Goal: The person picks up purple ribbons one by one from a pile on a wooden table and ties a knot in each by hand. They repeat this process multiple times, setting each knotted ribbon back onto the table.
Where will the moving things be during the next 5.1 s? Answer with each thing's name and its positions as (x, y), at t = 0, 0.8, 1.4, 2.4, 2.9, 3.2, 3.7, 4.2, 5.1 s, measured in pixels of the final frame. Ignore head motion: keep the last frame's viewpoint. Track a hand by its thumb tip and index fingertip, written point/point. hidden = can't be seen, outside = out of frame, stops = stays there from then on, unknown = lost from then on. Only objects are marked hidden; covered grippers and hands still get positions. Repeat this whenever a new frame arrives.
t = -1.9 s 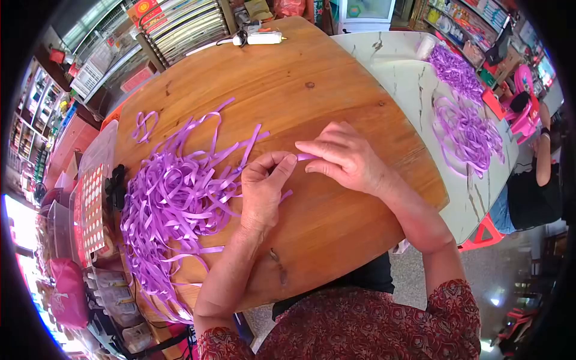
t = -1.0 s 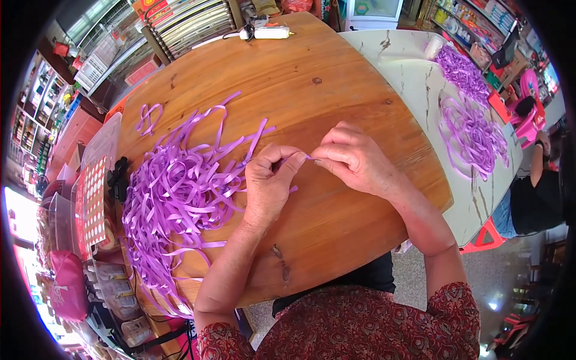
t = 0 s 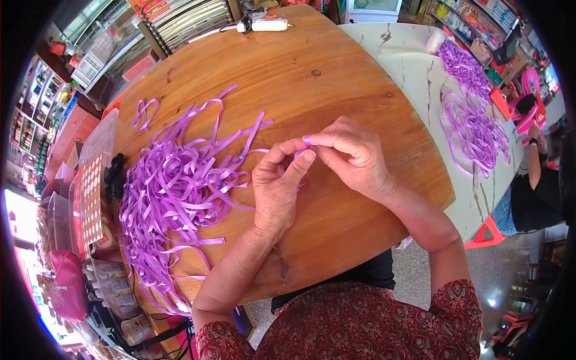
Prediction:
purple ribbon with small beads: (306, 142) (302, 153) (305, 147) (305, 152) (306, 151) (309, 151) (312, 155) stops
left hand: (307, 152)/(304, 140) (302, 152)/(304, 151) (304, 151)/(305, 147) (307, 156)/(305, 152) (307, 155)/(304, 151) (307, 160)/(303, 151) (314, 163)/(309, 156) (308, 164)/(306, 155) (313, 164)/(313, 156)
right hand: (320, 147)/(310, 139) (320, 155)/(312, 148) (317, 150)/(313, 141) (321, 151)/(320, 142) (320, 150)/(322, 148) (317, 149)/(317, 152) (321, 152)/(319, 154) (319, 154)/(317, 153) (324, 154)/(328, 152)

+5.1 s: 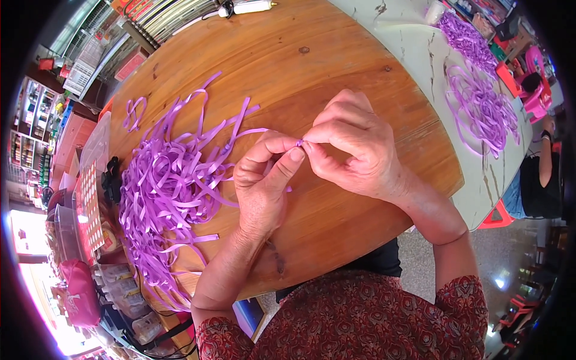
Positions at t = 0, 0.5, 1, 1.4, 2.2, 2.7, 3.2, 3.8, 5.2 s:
purple ribbon with small beads: (300, 144) (295, 142) (300, 147) (303, 147) (306, 143) (304, 142) (295, 138) (301, 139) (277, 142)
left hand: (300, 153)/(299, 145) (290, 153)/(290, 141) (299, 156)/(298, 146) (290, 151)/(298, 147) (292, 152)/(295, 145) (292, 145)/(294, 147) (285, 144)/(286, 145) (288, 144)/(288, 145) (133, 129)/(125, 119)
right hand: (312, 142)/(314, 139) (310, 141)/(313, 137) (314, 141)/(317, 143) (312, 143)/(314, 144) (310, 151)/(294, 118) (319, 138)/(316, 132) (314, 149)/(298, 116) (319, 138)/(319, 130) (333, 108)/(323, 103)

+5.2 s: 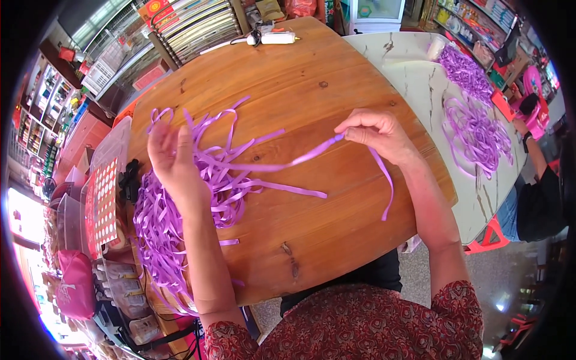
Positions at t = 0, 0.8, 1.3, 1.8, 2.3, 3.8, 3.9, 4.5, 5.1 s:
purple ribbon with small beads: (301, 159) (300, 135) (331, 153) (330, 155) (319, 153) (321, 159) (319, 157) (321, 157) (315, 158)
left hand: (178, 130)/(171, 120) (263, 146)/(257, 141) (324, 157)/(323, 152) (325, 162)/(327, 153) (314, 158)/(315, 156) (315, 165)/(317, 161) (312, 164)/(314, 160) (309, 157)/(309, 151) (322, 164)/(321, 156)
right hand: (349, 134)/(341, 130) (352, 128)/(346, 124) (338, 153)/(333, 148) (337, 152)/(329, 146) (339, 149)/(331, 143) (338, 154)/(335, 148) (339, 153)/(336, 147) (336, 165)/(322, 158) (327, 157)/(321, 149)

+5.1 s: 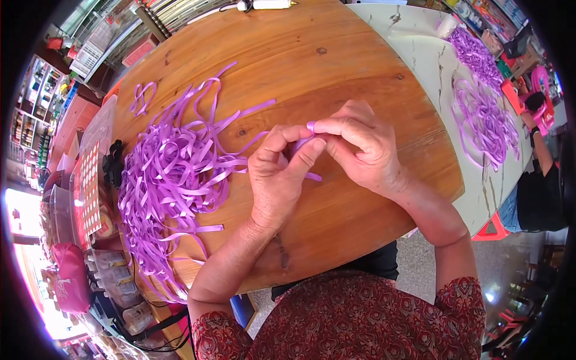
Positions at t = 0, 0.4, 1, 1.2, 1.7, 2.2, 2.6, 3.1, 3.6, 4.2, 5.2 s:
purple ribbon with small beads: (308, 135) (308, 131) (312, 148) (316, 148) (313, 136) (317, 143) (316, 141) (317, 143) (319, 139) (313, 141) (312, 138)
left hand: (317, 143)/(316, 133) (307, 137)/(309, 133) (310, 142)/(311, 143) (317, 146)/(317, 146) (312, 141)/(310, 138) (310, 148)/(312, 139) (306, 147)/(311, 140) (311, 148)/(315, 140) (314, 148)/(316, 137) (303, 141)/(308, 135) (300, 140)/(301, 139)
right hand: (323, 134)/(316, 124) (319, 143)/(310, 126) (330, 151)/(313, 134) (332, 148)/(319, 132) (323, 143)/(323, 133) (331, 138)/(326, 141) (327, 137)/(327, 124) (331, 142)/(332, 137) (330, 137)/(332, 134) (338, 129)/(329, 113) (328, 143)/(326, 127)

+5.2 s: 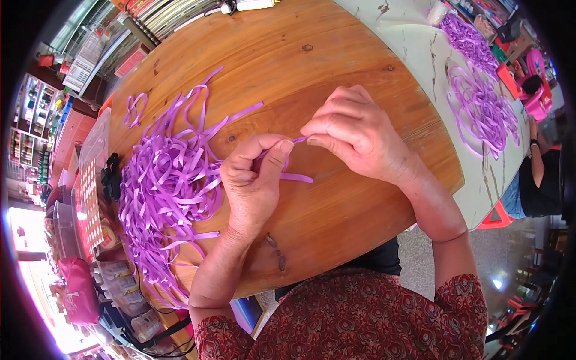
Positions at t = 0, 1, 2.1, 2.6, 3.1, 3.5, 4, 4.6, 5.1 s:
purple ribbon with small beads: (298, 140) (294, 140) (278, 145) (281, 144) (288, 142) (262, 95) (226, 116) (198, 146) (230, 203)
left hand: (286, 144)/(287, 142) (285, 143)/(286, 145) (255, 140)/(254, 127) (277, 146)/(279, 141) (273, 150)/(272, 145) (160, 163)/(158, 159) (104, 212)/(108, 212) (90, 231)/(92, 220) (170, 186)/(171, 173)
right hand: (316, 145)/(312, 129) (315, 140)/(313, 132) (346, 83)/(341, 69) (295, 159)/(285, 136) (309, 139)/(310, 134) (379, 60)/(384, 57) (402, 51)/(403, 48) (389, 52)/(386, 48) (336, 92)/(330, 77)

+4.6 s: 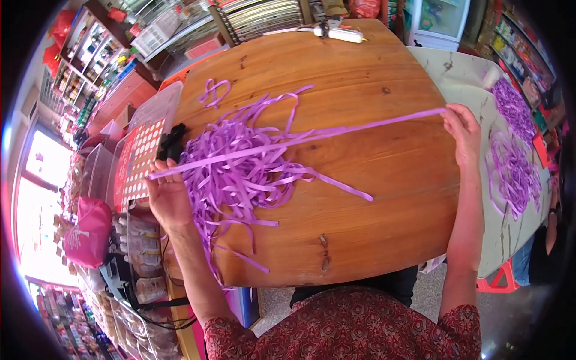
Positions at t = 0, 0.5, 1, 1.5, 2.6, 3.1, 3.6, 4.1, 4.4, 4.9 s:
purple ribbon with small beads: (297, 141) (310, 196) (342, 183) (334, 186) (338, 196) (344, 193) (340, 198) (340, 200) (340, 199) (333, 202)
left hand: (142, 178)/(150, 169) (271, 164)/(275, 154) (319, 192)/(324, 185) (321, 196)/(325, 188) (335, 204)/(336, 192) (332, 202)/(327, 181) (339, 205)/(339, 191) (338, 206)/(340, 192) (338, 208)/(341, 191) (339, 211)/(337, 202)
right hand: (450, 111)/(449, 107) (408, 134)/(407, 121) (352, 188)/(348, 174) (348, 191)/(342, 180) (349, 200)/(346, 192) (352, 198)/(349, 185) (349, 202)/(347, 188) (350, 203)/(345, 186) (351, 202)/(346, 185) (345, 203)/(341, 191)

